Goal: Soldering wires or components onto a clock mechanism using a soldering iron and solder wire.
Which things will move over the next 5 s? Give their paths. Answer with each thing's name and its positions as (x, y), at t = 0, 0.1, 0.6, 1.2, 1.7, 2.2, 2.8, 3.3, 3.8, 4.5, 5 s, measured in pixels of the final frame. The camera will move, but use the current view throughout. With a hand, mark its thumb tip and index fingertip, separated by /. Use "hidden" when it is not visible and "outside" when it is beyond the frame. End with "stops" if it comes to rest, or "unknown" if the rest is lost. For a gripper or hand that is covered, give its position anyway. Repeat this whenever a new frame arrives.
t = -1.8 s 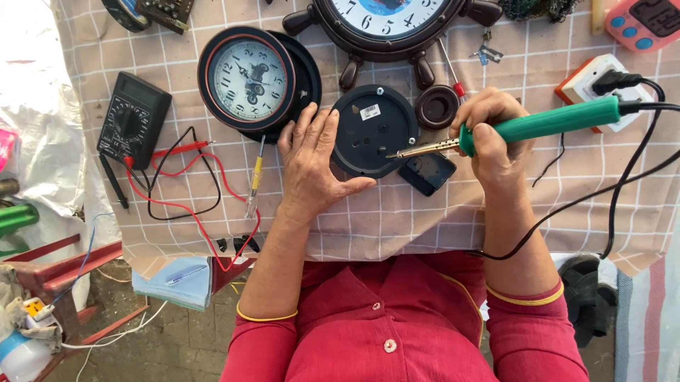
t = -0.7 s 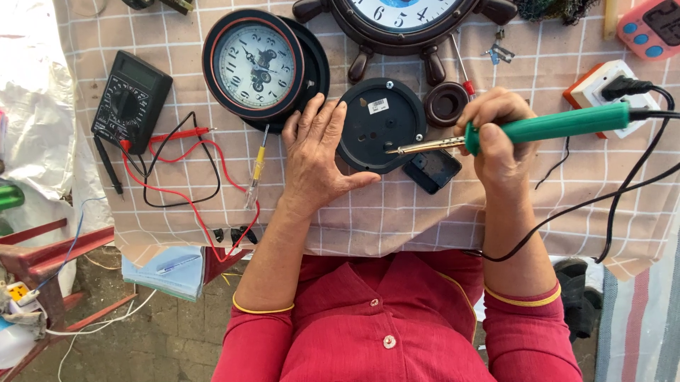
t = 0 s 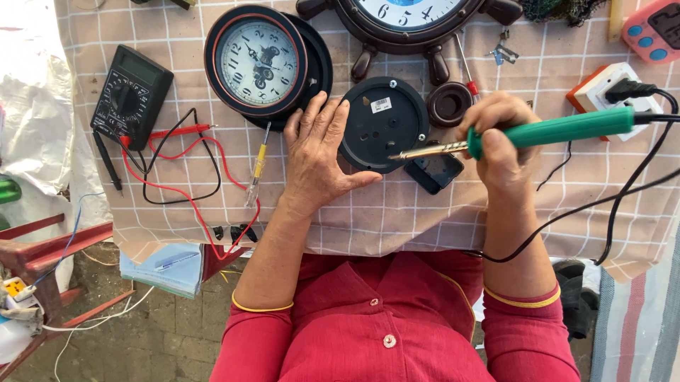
green-handled soldering iron: (523, 136) (509, 138) (501, 135) (470, 141) (457, 139) (476, 135) (502, 185) (506, 177) (501, 178) (477, 180) (471, 176)
right hand: (489, 132)/(481, 132) (476, 137)/(468, 137) (471, 136)/(460, 133) (436, 145)/(434, 133) (428, 138)/(431, 127) (447, 134)/(456, 121) (481, 169)/(486, 165) (485, 159)/(487, 156) (481, 160)/(484, 155) (456, 163)/(463, 161) (442, 168)/(453, 159)

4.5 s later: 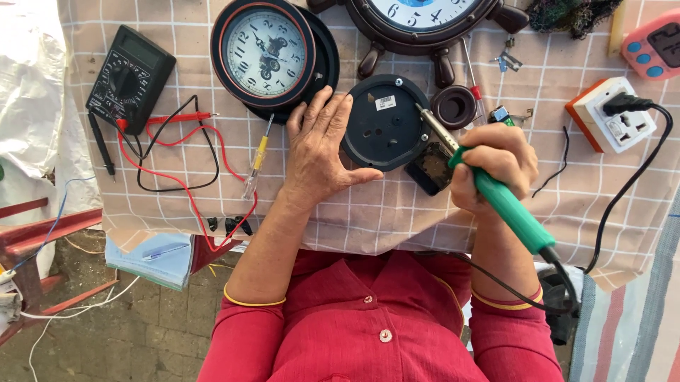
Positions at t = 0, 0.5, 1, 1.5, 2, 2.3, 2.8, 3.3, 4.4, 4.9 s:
green-handled soldering iron: (480, 178) (475, 175) (471, 169) (461, 168) (465, 164) (455, 163) (435, 166) (432, 169) (439, 163) (444, 161)
right hand: (461, 161)/(467, 160) (447, 165)/(458, 157) (441, 162)/(446, 147) (435, 159)/(436, 151) (442, 155)/(440, 147) (432, 156)/(431, 151) (415, 165)/(412, 158) (409, 171)/(407, 163) (415, 162)/(412, 155) (419, 160)/(413, 151)

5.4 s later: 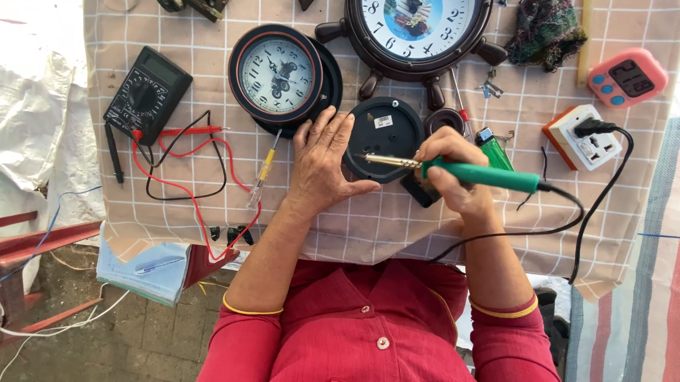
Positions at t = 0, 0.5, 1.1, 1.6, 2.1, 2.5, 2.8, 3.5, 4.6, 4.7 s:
green-handled soldering iron: (450, 170) (446, 172) (458, 171) (464, 170) (464, 167) (465, 166) (472, 163) (493, 159) (496, 157) (497, 156)
right hand: (428, 170)/(421, 161) (426, 171)/(418, 162) (432, 168)/(425, 161) (439, 165)/(431, 162) (441, 161)/(432, 158) (440, 162)/(431, 156) (450, 160)/(439, 155) (466, 152)/(454, 151) (469, 151)/(457, 148) (472, 149)/(458, 147)

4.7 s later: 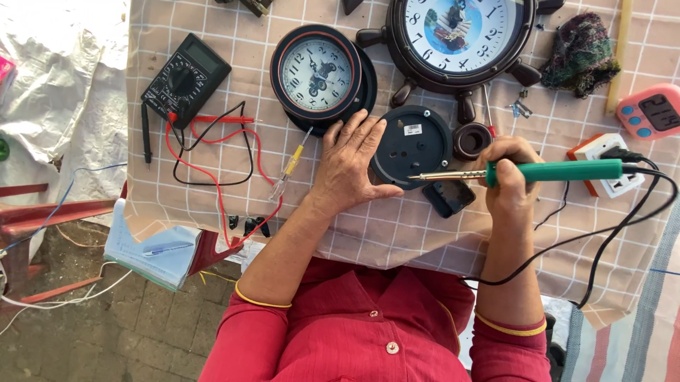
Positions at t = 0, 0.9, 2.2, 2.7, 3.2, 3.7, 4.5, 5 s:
green-handled soldering iron: (521, 173) (572, 143) (523, 113) stops
yellow and clear tester screwdriver: (291, 164) (291, 164) (291, 164) (291, 164) (291, 164) (291, 164) (292, 155) (418, 162)
black multimeter with test leads: (186, 81) (186, 81) (186, 81) (186, 81) (184, 80) (202, 94) stops
left hand: (407, 196)/(383, 124) (406, 193)/(385, 123) (402, 214)/(389, 146) (236, 165)/(211, 142) (210, 103)/(171, 68) (235, 122)/(213, 91) (304, 161)/(293, 146) (417, 174)/(424, 117)
right hand: (503, 163)/(488, 159) (569, 130)/(572, 125) (465, 200)/(462, 197) (476, 141)/(464, 142) (479, 142)/(466, 148) (487, 138)/(475, 141) (511, 131)/(493, 134) (438, 179)/(421, 173)

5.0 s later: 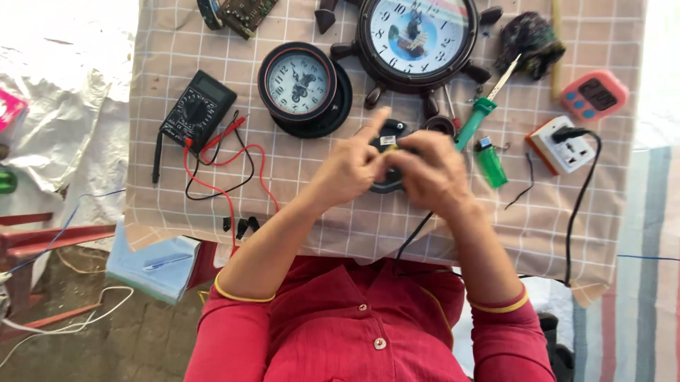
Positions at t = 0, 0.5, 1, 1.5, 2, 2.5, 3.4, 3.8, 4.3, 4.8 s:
yellow and clear tester screwdriver: (389, 153) (449, 121) (416, 114) (417, 111) (416, 95) (425, 98) (429, 104) (428, 105) (430, 107) (444, 128)
left hand: (386, 160)/(387, 111) (389, 117)/(393, 108) (393, 109)/(398, 104) (399, 104)/(404, 90) (431, 106)/(427, 93) (433, 108)/(445, 91) (422, 115)/(426, 102) (419, 115)/(423, 104) (418, 118)/(423, 104) (400, 125)/(410, 111)
right hand: (405, 163)/(389, 158) (426, 130)/(422, 122) (402, 118)/(402, 114) (404, 116)/(408, 107) (415, 114)/(425, 105) (433, 104)/(427, 85) (434, 100)/(428, 82) (430, 102)/(429, 82) (427, 103)/(427, 88) (439, 124)/(439, 107)

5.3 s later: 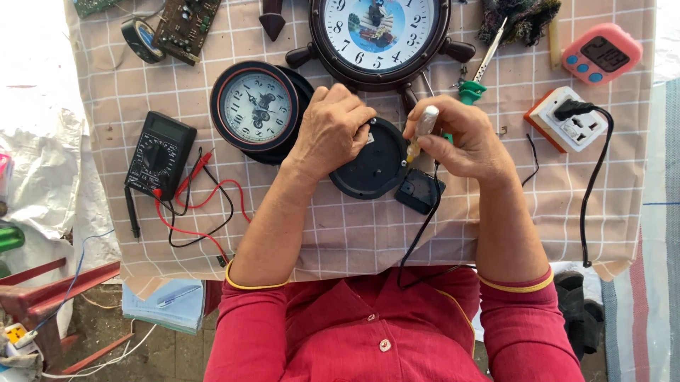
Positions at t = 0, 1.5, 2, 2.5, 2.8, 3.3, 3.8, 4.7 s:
yellow and clear tester screwdriver: (421, 134) (419, 133) (420, 137) (417, 144) (375, 152) (323, 144) (330, 146) (319, 141)
left hand: (367, 125)/(373, 116) (439, 154)/(421, 97) (424, 148)/(437, 122) (436, 165)/(432, 121) (369, 151)/(367, 116) (317, 144)/(304, 111) (326, 146)/(322, 115) (332, 144)/(318, 110)
right hand: (410, 137)/(407, 118) (409, 153)/(406, 127) (401, 152)/(419, 150) (400, 173)/(414, 154) (409, 162)/(399, 131) (410, 133)/(398, 115) stops

